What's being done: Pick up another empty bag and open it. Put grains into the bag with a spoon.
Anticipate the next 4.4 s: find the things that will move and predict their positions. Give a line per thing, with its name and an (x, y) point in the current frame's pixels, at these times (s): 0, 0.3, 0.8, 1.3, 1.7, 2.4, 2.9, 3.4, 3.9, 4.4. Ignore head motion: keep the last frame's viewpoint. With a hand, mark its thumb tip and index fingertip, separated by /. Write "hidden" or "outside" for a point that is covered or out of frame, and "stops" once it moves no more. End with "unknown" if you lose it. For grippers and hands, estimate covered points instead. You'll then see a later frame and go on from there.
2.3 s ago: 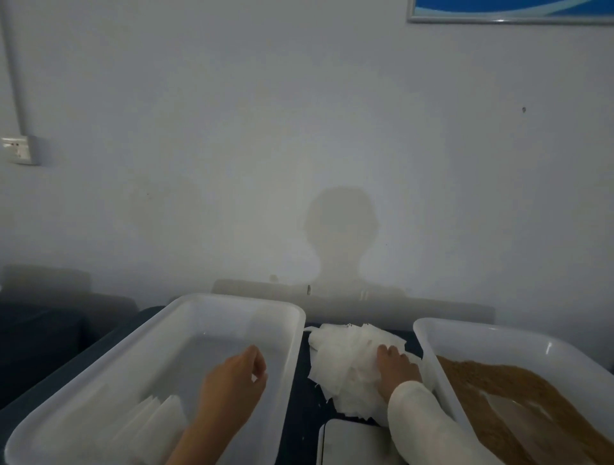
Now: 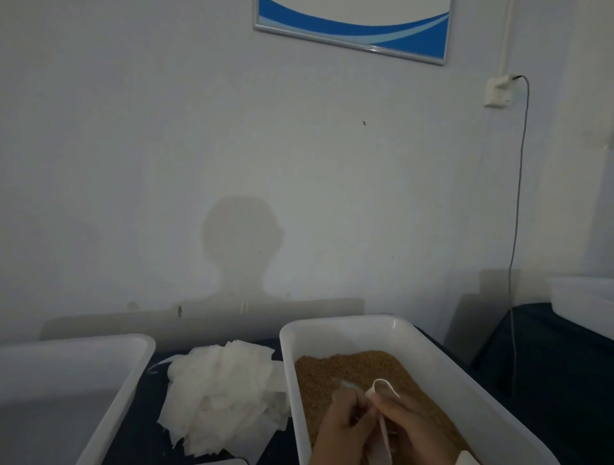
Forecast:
white drawstring filter bag: (378, 431) (378, 428) (373, 430) (367, 422) (377, 440) (325, 385) (355, 401) (363, 417) (360, 433) (352, 414)
clear plastic scoop: hidden hidden hidden (396, 426) (407, 431) (415, 446) (427, 406) (430, 387) (415, 373) (422, 383)
left hand: (371, 401)/(365, 404) (370, 404)/(367, 409) (367, 416)/(361, 410) (375, 401)/(367, 411) (366, 404)/(360, 408) (331, 373)/(329, 376) (358, 403)/(360, 401) (381, 417)/(375, 411) (382, 416)/(373, 410) (351, 386)/(352, 393)
right hand: (367, 401)/(356, 408) (367, 401)/(358, 398) (368, 402)/(358, 410) (401, 431)/(408, 424) (410, 429)/(414, 426) (442, 434)/(431, 426) (472, 409)/(470, 406) (472, 381)/(473, 374) (443, 344)/(441, 341) (464, 385)/(473, 385)

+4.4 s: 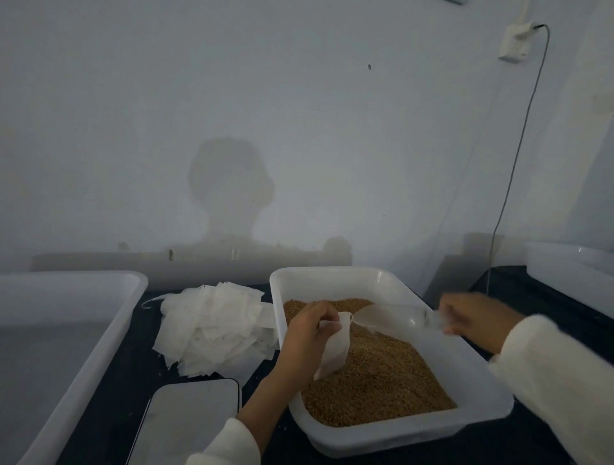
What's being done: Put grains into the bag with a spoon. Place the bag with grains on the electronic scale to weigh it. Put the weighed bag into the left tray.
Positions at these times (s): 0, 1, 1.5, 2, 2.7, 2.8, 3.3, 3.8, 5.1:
white drawstring filter bag: (335, 345) (240, 352) (189, 393) (185, 402) (187, 407) (187, 407) (190, 404) (185, 404) outside
clear plastic scoop: (401, 321) (356, 374) stops
left hand: (336, 322)/(336, 327) (230, 333)/(225, 309) (178, 380)/(172, 381) (167, 383)/(158, 366) (133, 379)/(136, 370) (135, 379)/(138, 370) (182, 375)/(175, 365) (195, 370)/(187, 367) outside
right hand: (438, 325)/(447, 324) (250, 335)/(243, 331) (197, 376)/(196, 366) (216, 381)/(211, 369) (248, 379)/(239, 363) (248, 380)/(238, 363) (211, 373)/(213, 358) (203, 366)/(202, 358) (178, 403)/(169, 424)

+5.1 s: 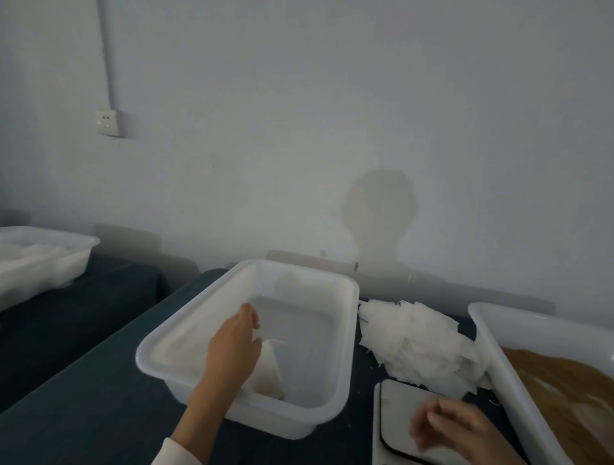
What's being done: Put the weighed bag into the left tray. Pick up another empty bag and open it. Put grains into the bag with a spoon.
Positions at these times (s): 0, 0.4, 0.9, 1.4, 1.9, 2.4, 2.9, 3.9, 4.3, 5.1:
white drawstring filter bag: hidden hidden hidden hidden (530, 331) outside outside (609, 396) (584, 387) outside
clear plastic scoop: (597, 427) (597, 427) (597, 427) (597, 427) hidden hidden hidden outside outside outside
left hand: (262, 328)/(259, 318) (317, 333)/(311, 327) (318, 335)/(314, 334) (318, 332)/(314, 329) (514, 335)/(526, 330) outside outside (580, 386)/(594, 385) (565, 369)/(576, 368) (610, 380)/outside
right hand: (416, 402)/(409, 416) (428, 338)/(416, 335) (411, 332)/(420, 328) (393, 316)/(388, 318) (558, 331)/(528, 320) outside outside outside outside outside

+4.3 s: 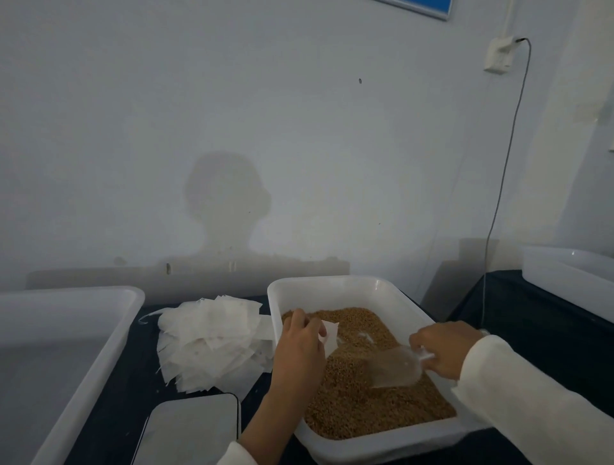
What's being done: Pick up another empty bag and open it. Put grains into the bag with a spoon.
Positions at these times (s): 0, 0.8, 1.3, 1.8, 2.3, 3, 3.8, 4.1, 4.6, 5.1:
white drawstring filter bag: (327, 338) (352, 349) (349, 364) (334, 370) (329, 344) (331, 362) (333, 361) (332, 359) (322, 336) (278, 353)
clear plastic scoop: (398, 367) (401, 337) (397, 327) (395, 322) (381, 388) (386, 326) (387, 324) (393, 328) (378, 364) (375, 366)
left hand: (314, 328)/(324, 322) (341, 326)/(347, 312) (353, 340)/(349, 329) (329, 340)/(328, 343) (318, 325)/(318, 334) (332, 335)/(329, 340) (332, 336)/(330, 340) (325, 330)/(326, 338) (307, 306)/(309, 321) (267, 316)/(271, 328)
right hand: (421, 355)/(415, 356) (426, 334)/(422, 336) (420, 309)/(413, 310) (422, 300)/(411, 299) (403, 375)/(397, 374) (416, 314)/(408, 317) (411, 310)/(399, 306) (425, 324)/(427, 329) (398, 371)/(396, 356) (277, 357)/(275, 336)

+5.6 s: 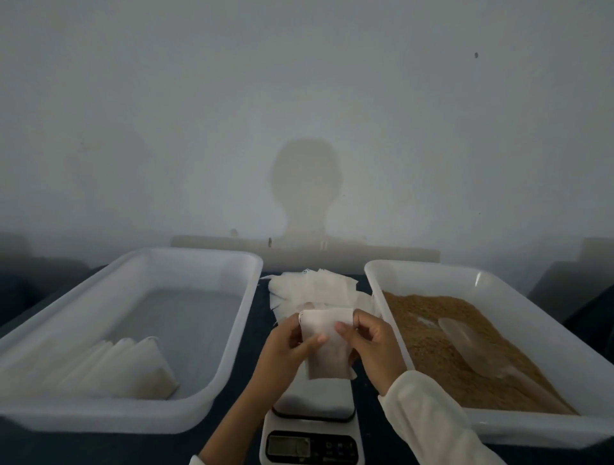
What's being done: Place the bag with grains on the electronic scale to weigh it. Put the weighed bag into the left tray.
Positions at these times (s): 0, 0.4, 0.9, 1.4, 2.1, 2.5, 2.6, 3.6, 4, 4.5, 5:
white drawstring filter bag: (327, 343) (316, 357) (313, 363) (313, 363) (313, 362) (347, 323) (386, 311) (491, 347) (492, 349) (474, 361) (391, 328)
left hand: (322, 333)/(322, 328) (307, 339)/(299, 344) (288, 342)/(284, 328) (282, 342)/(279, 329) (313, 345)/(306, 327) (349, 299)/(353, 291) (375, 289)/(384, 284) (462, 344)/(449, 348) (462, 347)/(454, 351) (478, 327)/(478, 332) (384, 322)/(376, 317)
right hand: (336, 323)/(346, 341) (331, 338)/(338, 351) (351, 342)/(346, 330) (356, 345)/(347, 330) (323, 342)/(328, 326) (360, 323)/(364, 300) (382, 331)/(375, 306) (498, 362)/(490, 334) (498, 360)/(494, 337) (469, 367)/(464, 336) (399, 312)/(395, 308)

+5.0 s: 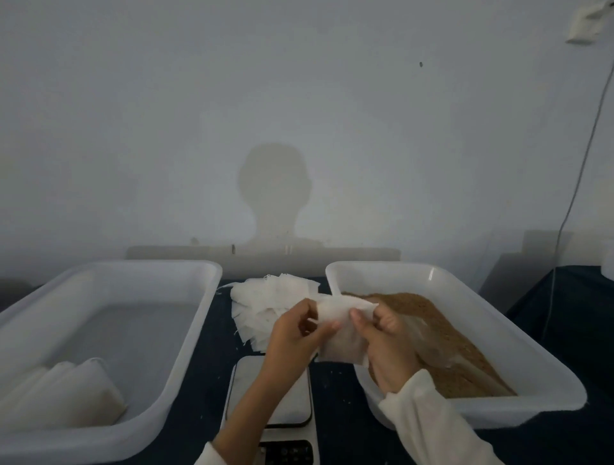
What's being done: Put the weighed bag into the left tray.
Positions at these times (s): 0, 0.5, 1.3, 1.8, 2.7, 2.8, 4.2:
white drawstring filter bag: (342, 329) (275, 368) (274, 370) (274, 370) (220, 320) (179, 322) (110, 408)
left hand: (336, 323)/(328, 319) (266, 355)/(258, 352) (237, 345)/(237, 334) (248, 348)/(247, 334) (210, 295)/(209, 301) (175, 296)/(173, 303) (143, 332)/(137, 329)
right hand: (350, 313)/(346, 309) (283, 342)/(281, 345) (314, 339)/(302, 324) (303, 345)/(297, 330) (214, 300)/(217, 286) (183, 312)/(191, 290) (277, 303)/(290, 285)

